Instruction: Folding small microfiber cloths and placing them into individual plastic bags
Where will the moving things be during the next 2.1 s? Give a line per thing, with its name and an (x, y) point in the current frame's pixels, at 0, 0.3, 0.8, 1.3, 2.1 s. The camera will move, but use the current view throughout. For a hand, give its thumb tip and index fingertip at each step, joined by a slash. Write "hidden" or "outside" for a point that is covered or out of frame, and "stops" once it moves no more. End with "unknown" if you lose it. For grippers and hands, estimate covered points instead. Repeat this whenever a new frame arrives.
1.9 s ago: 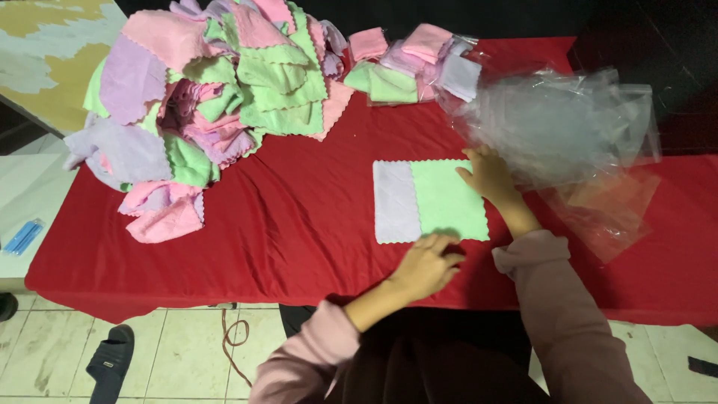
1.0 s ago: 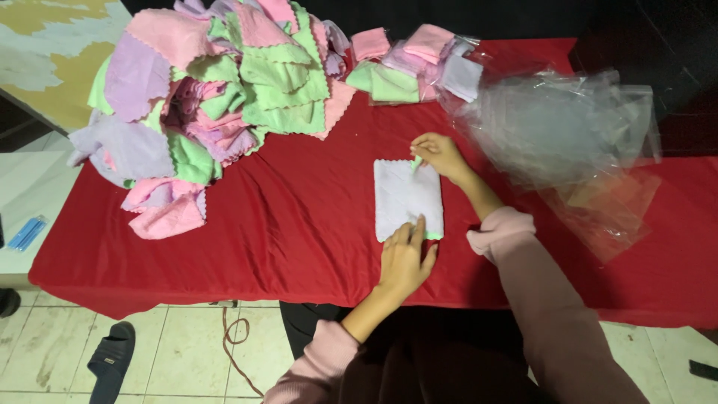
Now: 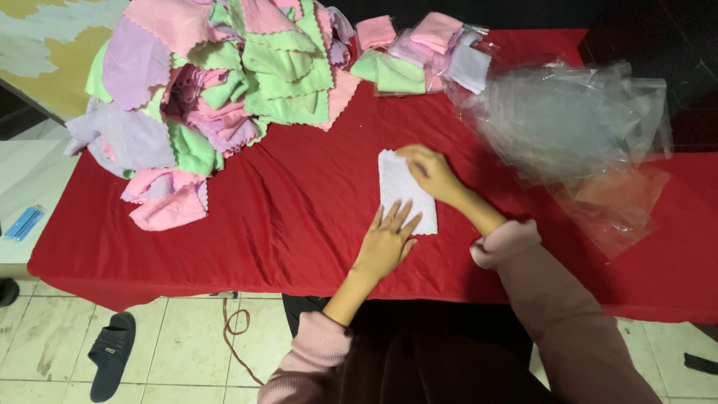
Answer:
left hand: (416, 240)/(422, 215) (416, 245)/(420, 230) (383, 223)/(401, 212) (383, 204)/(392, 195) (384, 188)/(376, 195)
right hand: (406, 161)/(396, 156) (395, 198)/(379, 190) (433, 159)/(415, 147) (432, 200)/(415, 197) (425, 187)/(432, 190)

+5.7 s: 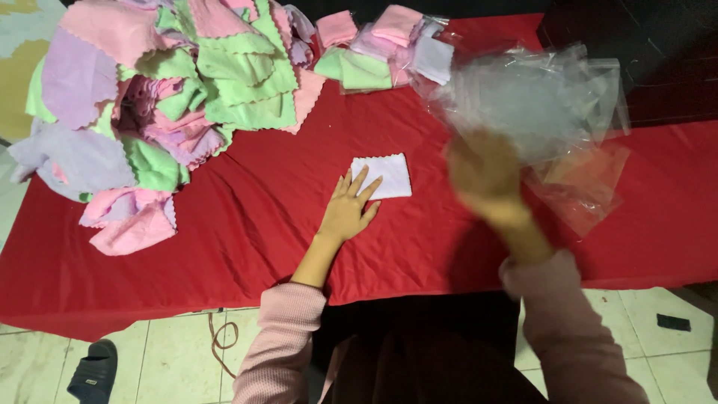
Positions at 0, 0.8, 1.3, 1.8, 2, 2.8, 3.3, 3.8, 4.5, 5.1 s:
clear plastic bag: hidden (497, 117) (386, 159) (392, 192) (385, 179) (362, 164) (357, 139) (359, 133) (348, 128) (328, 134)
left hand: (380, 204)/(383, 179) (383, 206)/(386, 182) (386, 189)/(366, 135) (379, 197)/(380, 187) (372, 186)/(367, 177) (335, 149)/(360, 150) (348, 157)/(350, 139) (359, 158)/(361, 140) (359, 159)/(357, 149) (339, 153)/(339, 145)
right hand: (451, 162)/(462, 157) (484, 121)/(491, 120) (414, 170)/(406, 145) (403, 192)/(395, 160) (402, 181)/(398, 153) (381, 181)/(383, 180) (374, 190)/(374, 180) (392, 181)/(382, 161) (404, 163)/(403, 154) (395, 174)/(419, 140)

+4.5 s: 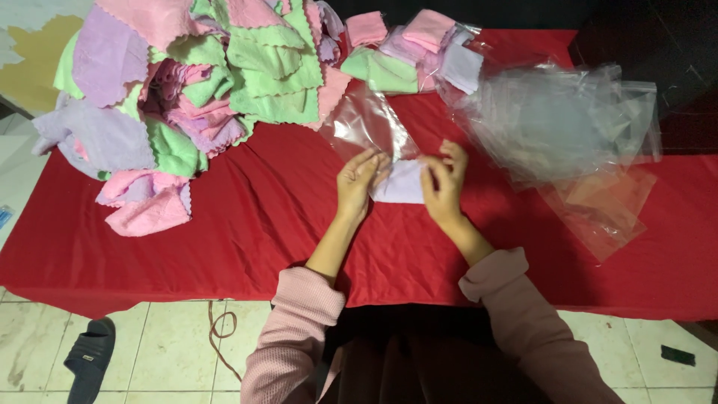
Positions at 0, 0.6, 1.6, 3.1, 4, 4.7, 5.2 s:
lavender and green cloth: (398, 182) (403, 183) (423, 179) (424, 185) (420, 185) (409, 167) (406, 163)
clear plastic bag: (368, 127) (348, 131) (354, 130) (380, 145) (376, 146) (374, 140) (376, 132)
left hand: (376, 159)/(375, 149) (356, 151)/(357, 144) (363, 150)/(365, 145) (393, 184)/(391, 172) (381, 180)/(390, 174) (389, 190)/(401, 165) (377, 162)/(352, 154)
right hand: (421, 167)/(421, 158) (410, 178)/(436, 146) (426, 168)/(432, 150) (424, 174)/(436, 154) (419, 205)/(401, 190) (406, 180)/(402, 159) (402, 179)/(401, 156)

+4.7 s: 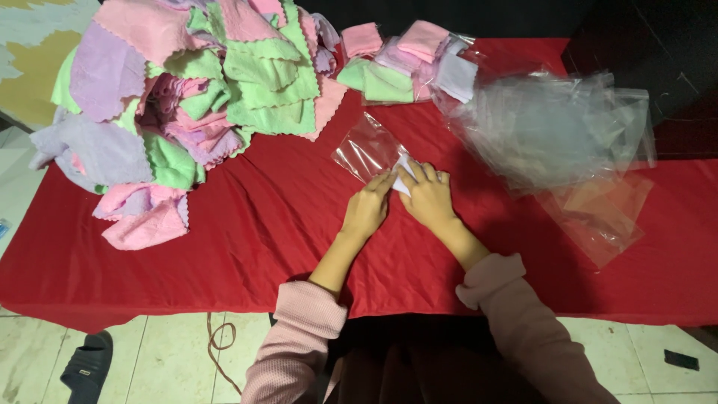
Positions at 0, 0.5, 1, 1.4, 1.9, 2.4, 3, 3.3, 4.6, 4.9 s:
lavender and green cloth: (405, 177) (401, 173) (398, 174) (397, 173) (397, 165) (402, 164) (400, 160) (411, 164) (406, 159) (372, 74)
clear plastic bag: (370, 150) (371, 143) (363, 144) (359, 157) (350, 137) (375, 154) (391, 155) (403, 160) (412, 158) (376, 74)
left hand: (385, 200)/(397, 175) (373, 172)/(349, 164) (388, 171)/(381, 166) (384, 176)/(378, 170) (369, 168)/(360, 152) (403, 179)/(402, 174) (413, 199)/(412, 184) (321, 160)/(365, 150) (343, 157)/(337, 156) (332, 160)/(333, 155)
right hand: (402, 190)/(398, 169) (399, 188)/(397, 166) (392, 188)/(390, 164) (389, 191)/(386, 165) (415, 173)/(413, 166) (420, 171)/(416, 163) (421, 171)/(418, 156) (432, 167)/(426, 151) (428, 159)/(432, 154) (403, 83)/(416, 78)

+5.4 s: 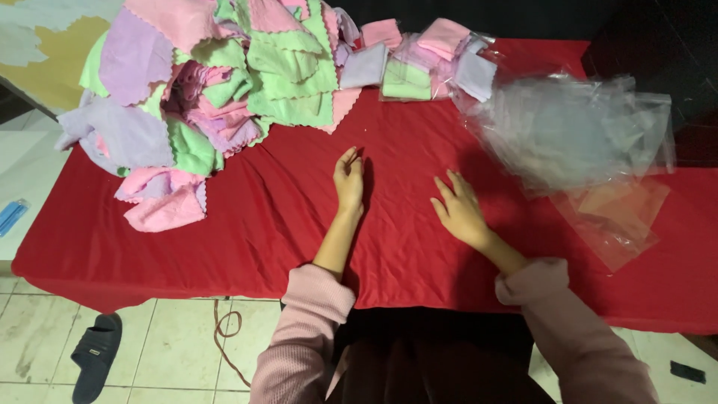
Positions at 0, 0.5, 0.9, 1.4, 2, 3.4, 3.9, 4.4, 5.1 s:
pink and lavender cloth: (171, 15) (171, 15) (175, 3) outside (397, 109) (433, 196) (436, 223) (418, 205) (415, 199)
left hand: (358, 160)/(352, 149) (228, 65)/(216, 52) (197, 47)/(191, 11) outside (349, 51)/(352, 31) (427, 183)/(450, 151) (347, 200)/(366, 167) (351, 187)/(332, 172) (356, 209)/(351, 179)
right hand: (432, 196)/(436, 176) (449, 203)/(452, 183) (450, 202)/(454, 182) (448, 201)/(452, 180) (424, 207)/(431, 182) (424, 193)/(428, 174) (499, 195)/(496, 183) (464, 175)/(471, 154) (425, 180)/(431, 157)

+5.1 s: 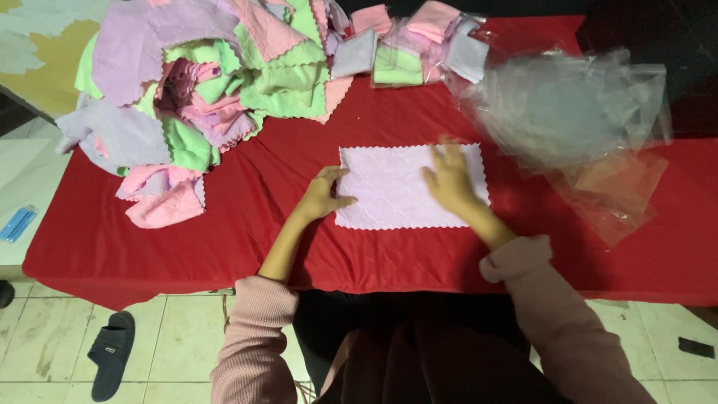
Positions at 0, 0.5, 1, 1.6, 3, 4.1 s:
pink and lavender cloth: (411, 186) (411, 186) (419, 188) (431, 187) stops
left hand: (354, 200)/(348, 170) (353, 208)/(342, 174) (367, 207)/(362, 164) (420, 231)/(409, 188) (387, 229)/(394, 226) (448, 229)/(442, 217)
right hand: (422, 168)/(428, 145) (414, 177)/(419, 152) (414, 164)/(404, 156) (407, 163)/(413, 146) (375, 192)/(369, 172) (460, 154)/(474, 132)

